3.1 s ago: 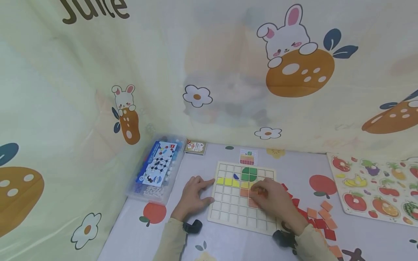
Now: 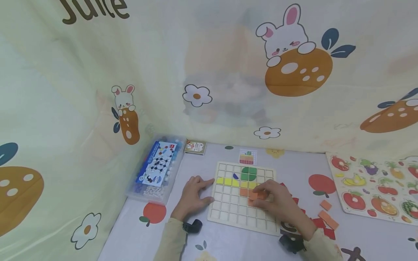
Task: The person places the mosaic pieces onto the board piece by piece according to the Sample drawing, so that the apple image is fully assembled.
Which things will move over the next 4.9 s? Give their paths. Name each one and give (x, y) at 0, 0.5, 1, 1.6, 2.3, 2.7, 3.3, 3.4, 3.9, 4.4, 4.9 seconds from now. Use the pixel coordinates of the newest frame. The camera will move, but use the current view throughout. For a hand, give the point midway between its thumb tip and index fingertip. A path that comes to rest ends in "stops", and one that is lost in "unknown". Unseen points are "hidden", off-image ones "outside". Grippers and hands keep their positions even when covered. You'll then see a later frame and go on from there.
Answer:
orange square tile: (253, 196) (244, 199) stops
orange square tile: (326, 205) (326, 205) (326, 205) (326, 205) (325, 206) (324, 206) (321, 206) (320, 206) (315, 201) (279, 188) (245, 189)
right hand: (258, 195) (248, 197) (249, 196) (252, 196) (326, 199) (327, 206) (321, 202) (320, 202) (316, 195) (282, 187) (250, 187)

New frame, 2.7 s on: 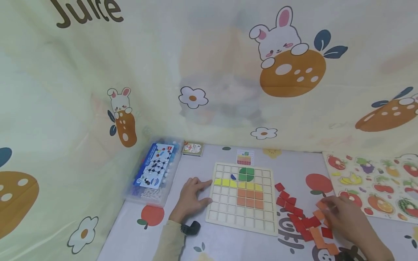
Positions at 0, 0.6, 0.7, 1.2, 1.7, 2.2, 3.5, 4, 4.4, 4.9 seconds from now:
orange square tile: (321, 205) (318, 205) (317, 205) (313, 201) (276, 188) (242, 189) (233, 191) stops
right hand: (324, 205) (318, 202) (317, 202) (313, 194) (279, 187) (248, 187) (240, 190) (258, 189) (305, 203) (317, 214)

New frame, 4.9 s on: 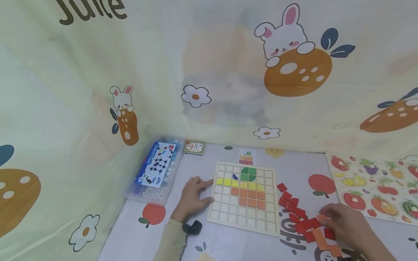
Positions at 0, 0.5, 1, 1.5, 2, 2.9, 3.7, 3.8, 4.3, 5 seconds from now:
orange square tile: (323, 219) (325, 218) (319, 202) (278, 193) (246, 194) (235, 199) stops
right hand: (319, 215) (322, 215) (316, 198) (282, 191) (251, 192) (239, 196) (248, 194) (257, 195) (311, 217) (319, 233)

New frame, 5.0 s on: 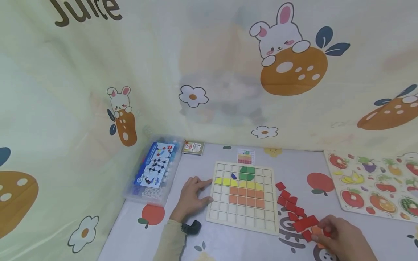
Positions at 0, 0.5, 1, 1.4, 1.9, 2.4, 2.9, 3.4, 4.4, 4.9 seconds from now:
orange square tile: (316, 231) (317, 228) (309, 207) (281, 190) (244, 186) (228, 188) stops
right hand: (318, 231) (317, 221) (309, 202) (284, 190) (249, 184) (235, 185) (232, 187) (233, 187) (287, 206) (316, 237)

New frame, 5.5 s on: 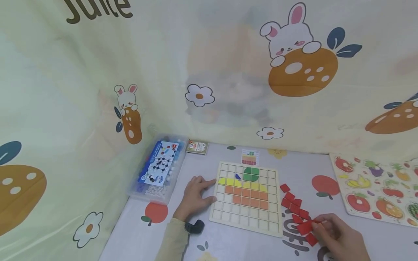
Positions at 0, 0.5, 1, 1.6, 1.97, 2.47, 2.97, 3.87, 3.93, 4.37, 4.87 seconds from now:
orange square tile: (318, 230) (277, 205) (244, 196) (231, 198) stops
orange square tile: (340, 229) (340, 229) (340, 229) (340, 229) (340, 229) (340, 229) (340, 229) (340, 229) (339, 229) (339, 236) (333, 225)
right hand: (315, 218) (280, 199) (248, 194) (236, 196) stops

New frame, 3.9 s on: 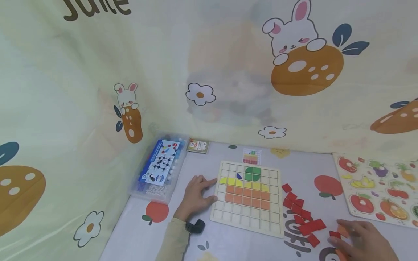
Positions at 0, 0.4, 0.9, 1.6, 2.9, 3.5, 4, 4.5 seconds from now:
orange square tile: (342, 231) (341, 238) (335, 226) (327, 209) (226, 188) (223, 188) stops

